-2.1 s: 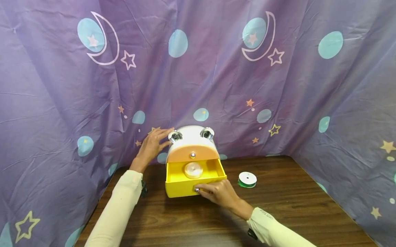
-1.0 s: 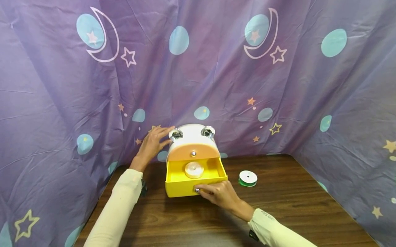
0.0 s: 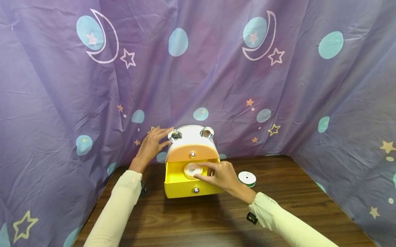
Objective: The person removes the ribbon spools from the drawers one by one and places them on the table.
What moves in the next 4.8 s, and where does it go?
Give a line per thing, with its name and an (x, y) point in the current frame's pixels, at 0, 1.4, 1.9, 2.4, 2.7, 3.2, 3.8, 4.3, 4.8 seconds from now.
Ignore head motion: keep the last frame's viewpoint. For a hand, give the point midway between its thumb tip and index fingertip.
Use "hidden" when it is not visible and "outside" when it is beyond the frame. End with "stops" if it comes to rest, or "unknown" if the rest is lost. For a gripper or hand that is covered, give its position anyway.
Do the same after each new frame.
pale yellow ribbon spool: (193, 170) (193, 170) (193, 171) (194, 173) (195, 172) (196, 169) (210, 163) (231, 160) (248, 174)
right hand: (202, 169) (200, 172) (202, 173) (205, 176) (207, 175) (207, 173) (217, 163) (237, 161) (253, 174)

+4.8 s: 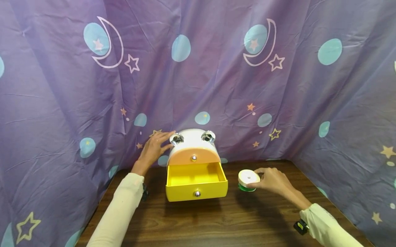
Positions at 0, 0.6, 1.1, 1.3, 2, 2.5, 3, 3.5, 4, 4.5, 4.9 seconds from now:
pale yellow ribbon spool: (249, 178) (258, 194) stops
right hand: (254, 177) (263, 194) (262, 196) (261, 196) (260, 196) (260, 192) (249, 178) (235, 171) (214, 178) (204, 187) (202, 191)

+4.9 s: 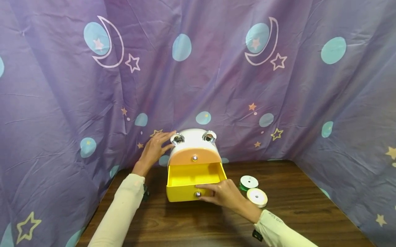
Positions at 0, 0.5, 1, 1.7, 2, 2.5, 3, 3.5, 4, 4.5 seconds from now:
yellow drawer: (196, 187) (196, 187) (196, 187) (194, 182) (194, 179) (194, 175) (194, 172) stops
right hand: (203, 191) (203, 194) (203, 193) (201, 187) (201, 183) (201, 177) (201, 173) (200, 172) (201, 172) (203, 181)

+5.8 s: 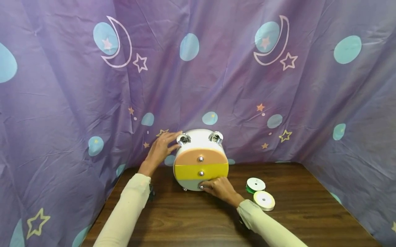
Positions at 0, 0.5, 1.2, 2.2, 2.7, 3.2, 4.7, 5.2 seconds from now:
gray-green drawer: (199, 185) (199, 185) (199, 185) (200, 192) (201, 197) (201, 202) (202, 206) (202, 206)
right hand: (207, 186) (207, 186) (206, 186) (207, 194) (207, 201) (208, 206) (208, 212) (210, 194)

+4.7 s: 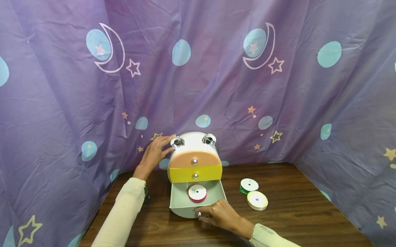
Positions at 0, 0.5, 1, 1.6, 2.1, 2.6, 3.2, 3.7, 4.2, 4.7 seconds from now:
red ribbon spool: (197, 193) (197, 193) (197, 193) (196, 193) (197, 192) (196, 193) (197, 195) (196, 192) (201, 189) (219, 183)
right hand: (203, 213) (205, 195) (204, 190) (204, 193) (205, 194) (206, 195) (205, 195) (204, 193) (209, 191) (226, 183)

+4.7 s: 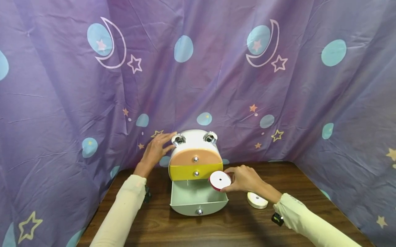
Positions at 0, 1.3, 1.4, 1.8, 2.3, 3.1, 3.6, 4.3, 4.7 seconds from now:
red ribbon spool: (220, 181) (269, 185) (269, 186) stops
right hand: (227, 181) (274, 185) (273, 187) (272, 188) (272, 187) (270, 177) (257, 171) (234, 180) (218, 196)

